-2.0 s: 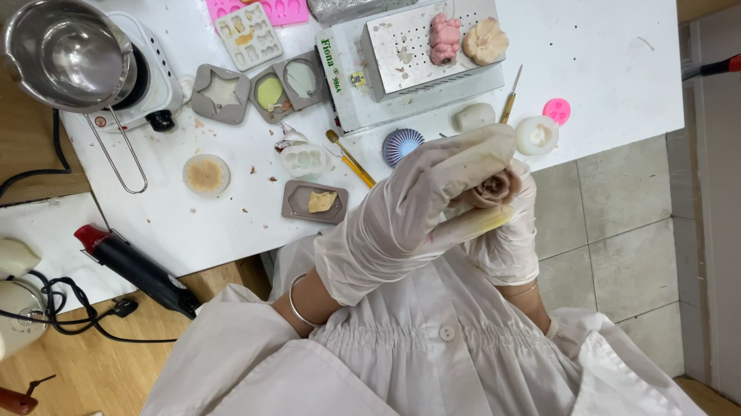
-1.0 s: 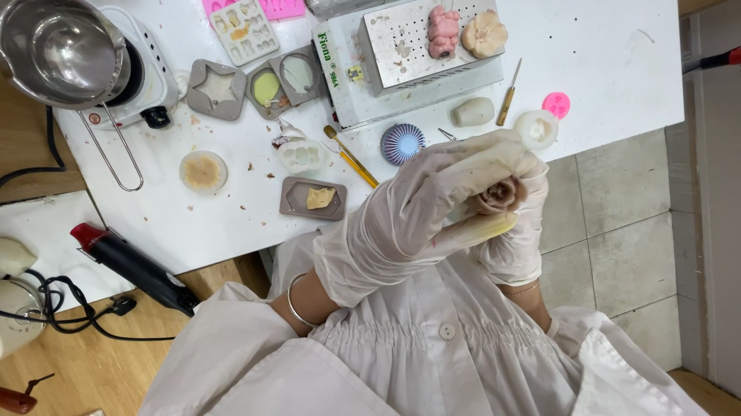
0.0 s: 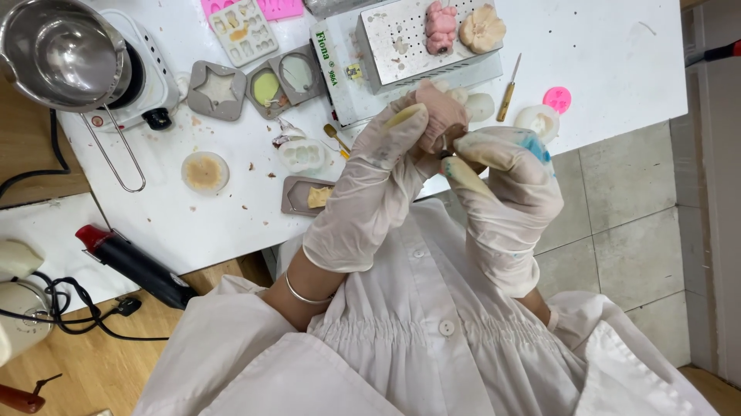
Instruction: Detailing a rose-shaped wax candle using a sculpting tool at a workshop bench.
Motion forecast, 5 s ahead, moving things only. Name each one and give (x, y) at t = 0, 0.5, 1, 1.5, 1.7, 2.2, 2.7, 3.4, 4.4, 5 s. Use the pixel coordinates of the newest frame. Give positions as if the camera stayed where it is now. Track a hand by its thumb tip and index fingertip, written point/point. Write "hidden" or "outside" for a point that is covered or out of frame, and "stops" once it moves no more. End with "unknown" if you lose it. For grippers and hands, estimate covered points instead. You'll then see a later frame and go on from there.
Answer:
rose-shaped wax candle: (440, 118) (443, 126) (440, 127) (417, 112) (412, 110) (404, 114) (414, 122) (433, 106) (399, 71) (431, 95)
wooden-handled needle tool: (508, 91) (508, 91) (508, 91) (508, 91) (508, 91) (508, 91) (508, 91) (507, 92) (493, 132) (464, 146)
candle wick with metal tab: (446, 150) (452, 166) (463, 171) (448, 163) (445, 163) (499, 171) (509, 129) hidden (476, 135) hidden
left hand: (415, 115)/(433, 91) (433, 136)/(437, 87) (434, 142)/(425, 87) (393, 112)/(399, 90) (382, 108)/(396, 92) (369, 100)/(399, 91) (383, 113)/(407, 101) (395, 93)/(436, 81) (364, 72)/(384, 65) (461, 131)/(418, 32)
right hand: (447, 165)/(467, 161) (452, 176)/(466, 170) (491, 198)/(482, 185) (482, 198)/(473, 183) (481, 203)/(474, 189) (536, 208)/(522, 200) (518, 137)/(518, 135) (495, 105)/(508, 111) (507, 143)/(531, 131) (480, 153)/(467, 138)

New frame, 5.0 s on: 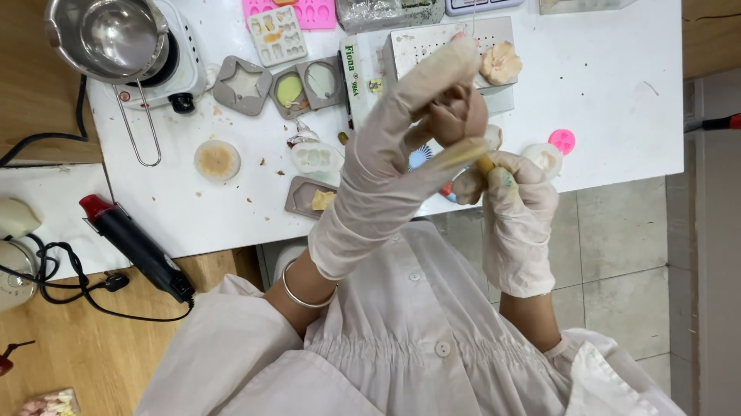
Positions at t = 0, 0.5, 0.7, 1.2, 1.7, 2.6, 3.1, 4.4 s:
rose-shaped wax candle: (459, 113) (508, 188) (515, 191) (519, 195) (521, 199) (507, 167) (473, 136) (440, 142)
wooden-handled needle tool: (485, 164) hidden hidden hidden hidden hidden hidden (459, 171)
left hand: (483, 150)/(454, 54) (502, 222)/(510, 143) (510, 217)/(517, 142) (502, 227)/(518, 156) (505, 227)/(519, 156) (502, 229)/(499, 120) (488, 197)/(484, 87) (444, 126)/(448, 121)
right hand: (494, 175)/(482, 160) (521, 180)/(497, 153) (527, 188)/(495, 152) (529, 189)/(500, 140) (528, 187)/(499, 153) (494, 173)/(488, 162) (477, 187)/(460, 160) (500, 142)/(504, 141)

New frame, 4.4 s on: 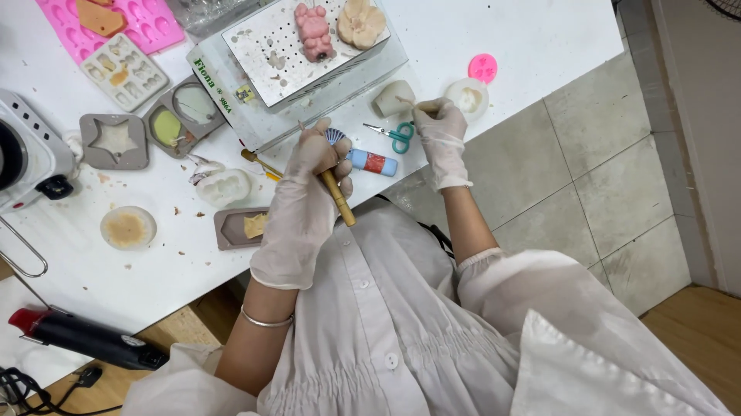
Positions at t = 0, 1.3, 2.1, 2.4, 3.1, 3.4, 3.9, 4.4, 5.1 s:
rose-shaped wax candle: (321, 153) (212, 200) (112, 243) (139, 227) (189, 189) (196, 173) (179, 167) (207, 197) (249, 220)
wooden-handled needle tool: (333, 191) (226, 259) (122, 290) (148, 273) (185, 248) (211, 232) (352, 149) (413, 96) (229, 174)
candle wick with metal tab: (409, 104) (244, 149) (206, 141) (172, 174) (167, 149) (164, 136) (159, 111) (252, 163) (307, 180)
left hand: (310, 140)/(326, 123) (247, 193)/(217, 161) (140, 230)/(124, 205) (168, 217)/(155, 190) (224, 182)/(190, 154) (229, 165)/(205, 138) (156, 139)/(164, 137) (254, 193)/(213, 169) (289, 217)/(250, 193)
right hand: (412, 109)/(418, 106) (248, 156)/(240, 152) (197, 142)/(203, 139) (300, 168)/(309, 166) (222, 226)/(217, 194) (263, 237)/(260, 219) (366, 155)/(374, 156) (407, 108)/(410, 117) (299, 177)/(301, 128)

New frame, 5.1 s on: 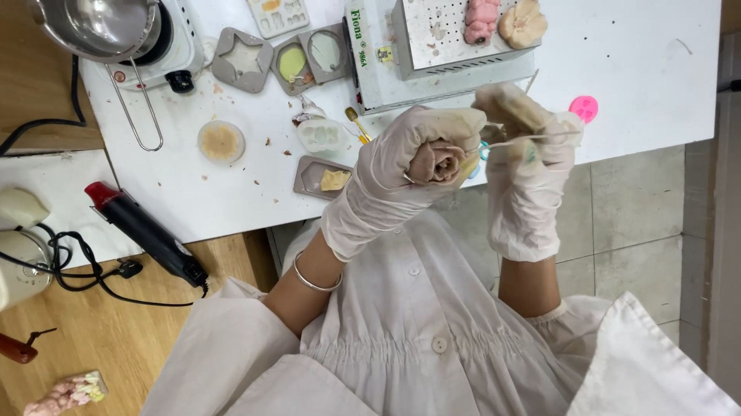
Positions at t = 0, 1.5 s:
rose-shaped wax candle: (437, 162) (377, 90)
candle wick with metal tab: (515, 141) (394, 122)
left hand: (473, 172)/(461, 135) (347, 60)/(399, 60)
right hand: (518, 134)/(510, 93) (405, 142)/(413, 145)

